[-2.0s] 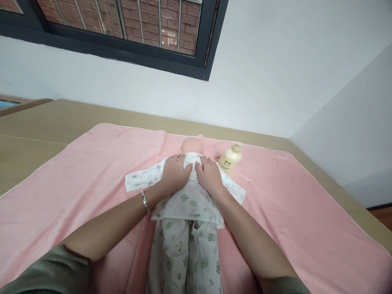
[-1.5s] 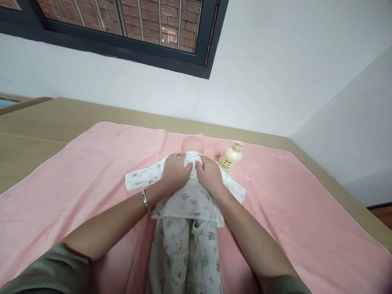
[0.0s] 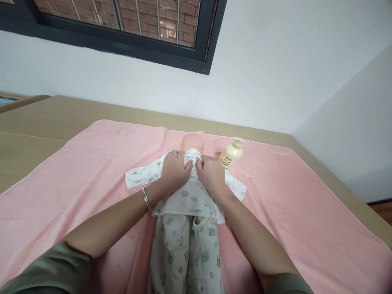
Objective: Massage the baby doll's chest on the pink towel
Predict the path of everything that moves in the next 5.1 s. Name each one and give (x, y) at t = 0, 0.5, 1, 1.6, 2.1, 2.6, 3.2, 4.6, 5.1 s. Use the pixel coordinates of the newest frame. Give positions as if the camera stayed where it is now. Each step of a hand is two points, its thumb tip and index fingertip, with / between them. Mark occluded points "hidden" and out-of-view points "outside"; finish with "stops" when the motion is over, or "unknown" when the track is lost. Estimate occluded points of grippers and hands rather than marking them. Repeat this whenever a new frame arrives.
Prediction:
right hand: (199, 158)/(198, 163) (199, 158)/(200, 160) (198, 159)/(198, 159) (198, 158)/(202, 161) (198, 159)/(202, 161) (199, 159)/(200, 158) (199, 159)/(204, 152) (198, 157)/(201, 160) (197, 158)/(199, 160)

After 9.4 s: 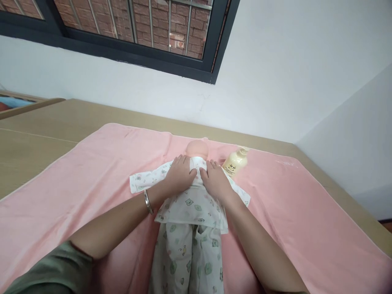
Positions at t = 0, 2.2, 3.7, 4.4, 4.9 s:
baby doll in white patterned pajamas: (193, 203) (193, 204) (193, 200) (193, 195) (194, 199)
left hand: (192, 167)/(192, 163) (195, 171)/(193, 167) (193, 158)/(191, 164) (193, 156)/(191, 161) (195, 162)/(194, 163)
right hand: (201, 167)/(206, 161) (202, 165)/(203, 164) (204, 162)/(202, 166) (204, 160)/(203, 165) (204, 158)/(203, 164)

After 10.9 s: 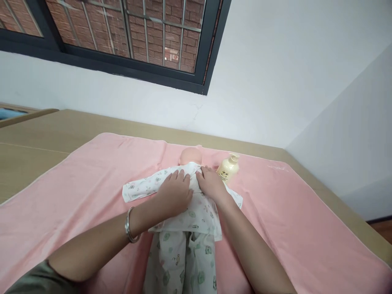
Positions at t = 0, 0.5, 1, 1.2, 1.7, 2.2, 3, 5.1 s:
left hand: (190, 187)/(189, 179) (178, 174)/(181, 176) (195, 149)/(197, 147) (198, 138)/(206, 145) (212, 144)/(222, 148) (195, 146)/(208, 152) (183, 148)/(213, 151) unknown
right hand: (199, 170)/(198, 168) (188, 176)/(187, 163) (177, 188)/(178, 175) (198, 182)/(194, 173) (229, 163)/(229, 150) (226, 158)/(226, 154) (188, 180)/(210, 148) unknown

